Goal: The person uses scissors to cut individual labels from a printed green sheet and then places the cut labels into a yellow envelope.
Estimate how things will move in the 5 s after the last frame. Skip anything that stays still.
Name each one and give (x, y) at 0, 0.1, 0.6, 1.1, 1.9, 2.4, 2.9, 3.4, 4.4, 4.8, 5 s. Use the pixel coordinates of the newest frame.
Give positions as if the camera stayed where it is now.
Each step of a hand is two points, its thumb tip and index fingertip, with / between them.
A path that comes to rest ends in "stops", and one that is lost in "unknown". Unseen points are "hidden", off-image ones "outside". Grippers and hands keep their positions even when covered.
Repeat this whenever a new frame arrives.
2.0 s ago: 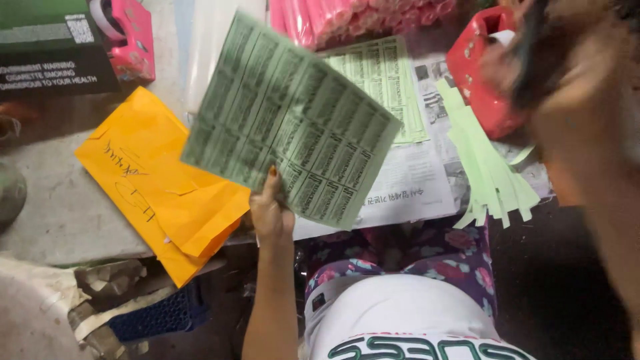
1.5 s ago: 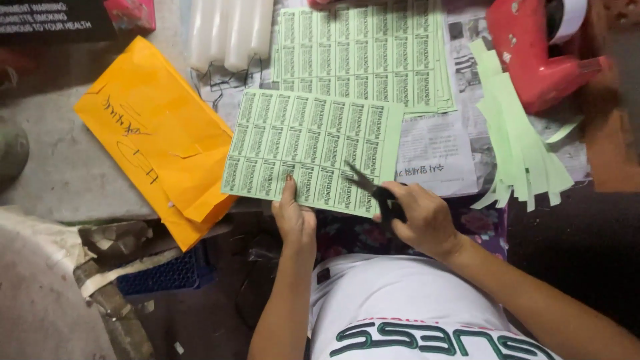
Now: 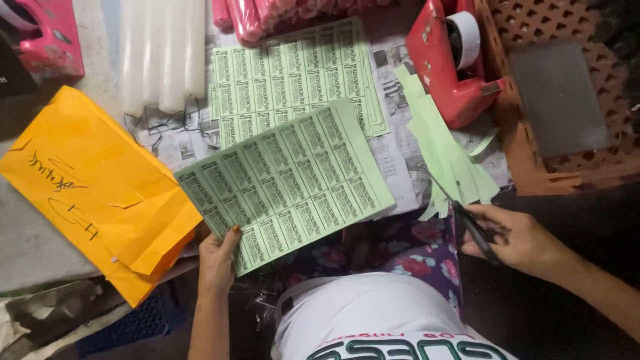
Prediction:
black-handled scissors: (464, 217) (475, 223) (462, 210) (457, 198) (457, 197) (461, 195) (471, 192) (473, 189) (475, 164) (463, 147) (452, 143)
green printed label sheet: (287, 183) (289, 173) (321, 138) (328, 137) (335, 146) (342, 149) (355, 159) (362, 170) (365, 173) (363, 178) (359, 174)
left hand: (239, 229)/(240, 223) (240, 224)/(239, 222) (264, 194)/(262, 198) (270, 192)/(268, 198) (274, 195)/(273, 200) (287, 195)/(285, 202) (297, 198)/(295, 205) (300, 205)/(299, 213) (306, 205)/(303, 215) (302, 205)/(299, 214) (301, 201)/(298, 209)
right hand: (465, 256)/(459, 213) (484, 263)/(473, 225) (462, 238)/(451, 214) (462, 223)/(450, 203) (458, 228)/(450, 209) (460, 224)/(454, 208) (463, 213)/(454, 201) (471, 208)/(462, 203) (455, 168)/(453, 170) (448, 152)/(445, 157) (442, 156)/(442, 153)

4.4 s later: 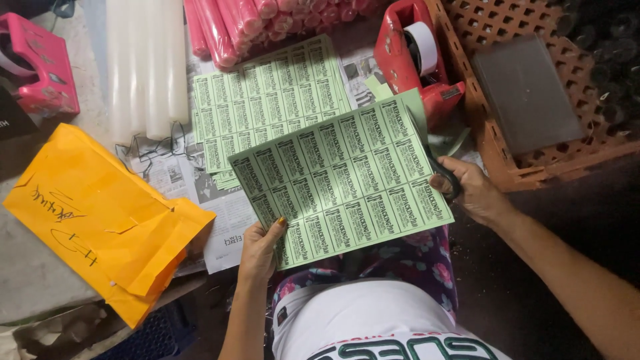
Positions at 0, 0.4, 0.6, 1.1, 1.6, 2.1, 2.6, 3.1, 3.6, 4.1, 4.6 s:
black-handled scissors: (436, 166) (427, 150) (422, 146) (428, 156) (389, 195) (351, 211) (369, 204) (370, 204) (370, 203) (371, 201) (354, 209)
green printed label sheet: (342, 182) (342, 186) (338, 183) (278, 117) (261, 109) stops
green printed label sheet: hidden hidden hidden hidden hidden (155, 228) (173, 217) (168, 218) (165, 216) (163, 218) (165, 254)
yellow envelope: (106, 220) (106, 220) (106, 220) (106, 220) (106, 220) (85, 211) (95, 211) (97, 206) (96, 210) (97, 212) (97, 218)
left hand: (286, 217)/(284, 227) (284, 217)/(282, 226) (284, 214)/(282, 222) (233, 150)/(227, 156) (219, 199)/(221, 203) (122, 247)/(114, 215) (173, 232)/(162, 220) (170, 231)/(160, 227) (158, 232)/(153, 231) (149, 233)/(155, 239) (199, 237)/(202, 241)
right hand: (418, 171)/(417, 173) (412, 156)/(412, 161) (413, 159)/(413, 157) (427, 190)/(427, 175) (404, 228)/(390, 206) (363, 250)/(353, 221) (375, 244)/(368, 215) (376, 242)/(369, 214) (374, 240)/(369, 214) (375, 237)/(370, 214) (349, 240)/(347, 216)

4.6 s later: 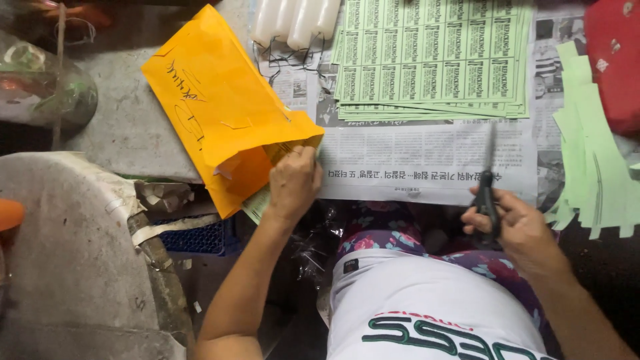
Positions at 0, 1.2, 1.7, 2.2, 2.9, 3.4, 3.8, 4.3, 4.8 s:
black-handled scissors: (486, 188) (519, 147) (521, 149) (555, 126) outside (613, 225) (610, 235) (609, 218) (612, 222)
green printed label sheet: (280, 165) (409, 183) (406, 197) (409, 160) (431, 126) (425, 121) (446, 113) (451, 117) (450, 118)
left hand: (313, 161)/(314, 165) (319, 197)/(313, 208) (346, 213)/(346, 204) (325, 199)/(325, 177) (337, 159)/(341, 153) (348, 168)/(344, 155) (364, 159)/(363, 150) stops
right hand: (469, 219)/(471, 193) (505, 176)/(524, 152) (511, 178)/(524, 153) (520, 160)/(542, 122) (586, 142)/(609, 113) (610, 261)/(603, 236) (610, 267)/(588, 237) (611, 253)/(591, 220) (618, 255)/(589, 221)

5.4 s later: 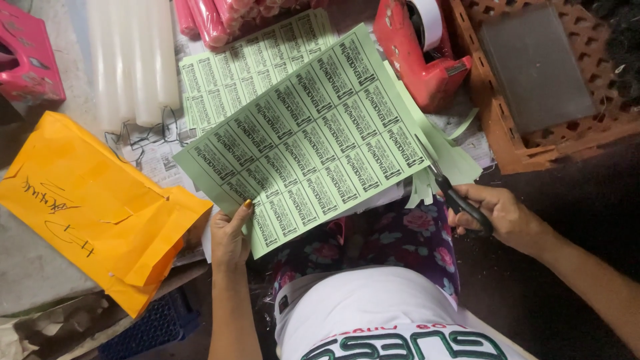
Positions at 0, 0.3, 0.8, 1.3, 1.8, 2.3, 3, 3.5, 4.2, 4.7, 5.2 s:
black-handled scissors: (447, 187) (445, 192) (454, 188) (454, 177) (455, 177) (458, 162) (442, 140) (440, 134) (427, 125) (349, 90) (259, 116)
green printed label sheet: (307, 143) (307, 147) (325, 156) (333, 162) (337, 166) (349, 175) (341, 170) (345, 177) (344, 179) (319, 189) (306, 202)
left hand: (249, 206)/(246, 196) (250, 207)/(247, 197) (262, 210)/(262, 201) (267, 215)/(266, 204) (271, 215)/(271, 204) (275, 221)/(276, 212) (271, 218)/(271, 207) (278, 213)/(279, 212) (279, 214)/(279, 214) (259, 209)/(260, 203) (232, 210)/(236, 206)
right hand: (453, 219)/(439, 201) (450, 222)/(437, 199) (457, 212)/(444, 206) (460, 200)/(444, 198) (456, 204)/(447, 199) (465, 178)/(442, 177) (446, 155)/(422, 144) (428, 144)/(421, 139) (422, 141)/(421, 137) (357, 133)/(353, 82) (284, 158)/(263, 122)

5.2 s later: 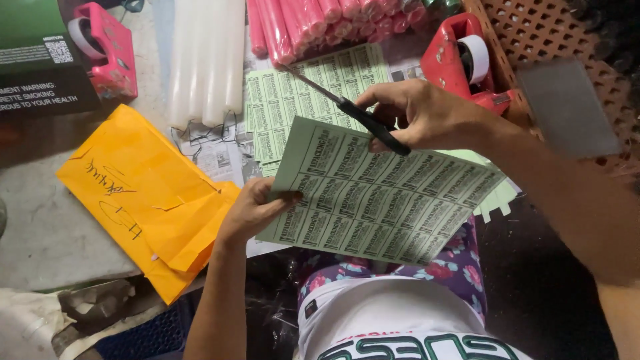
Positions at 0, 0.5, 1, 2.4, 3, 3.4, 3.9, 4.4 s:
black-handled scissors: (355, 113) (452, 38) (411, 129) (491, 229) (506, 226) (493, 209) stops
green printed label sheet: (375, 195) (320, 87) (339, 177) (328, 178) (350, 160) (355, 162) (360, 164) (362, 165)
left hand: (297, 201)/(301, 197) (248, 193)/(287, 163) (308, 223)/(308, 219) (280, 220)/(276, 210) (294, 201)/(292, 208) (299, 201)/(295, 199) (302, 202)/(299, 201) (305, 202)/(300, 203)
right hand: (371, 150)/(355, 119) (419, 58)/(440, 16) (387, 146)/(402, 137) (499, 259)/(483, 238) (518, 252)/(493, 229) (505, 235)/(481, 217) (501, 235)/(480, 215) (509, 233)/(482, 213)

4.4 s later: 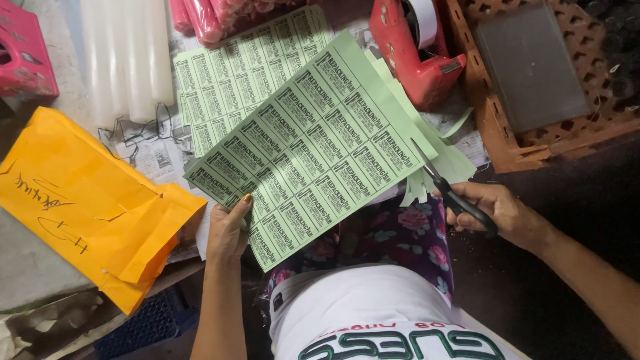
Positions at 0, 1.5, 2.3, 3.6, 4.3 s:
black-handled scissors: (446, 190) (446, 188) (448, 172) (436, 134) (425, 119)
green printed label sheet: (310, 152) (323, 165) (335, 167) (348, 181) (330, 171)
left hand: (251, 199)/(246, 200) (261, 202)/(257, 207) (271, 203)/(267, 209) (279, 207)/(280, 206) (274, 194)/(272, 198)
right hand: (459, 219)/(437, 195) (450, 221)/(442, 207) (449, 199)/(436, 185) (425, 147)/(417, 142) (420, 145)/(418, 132)

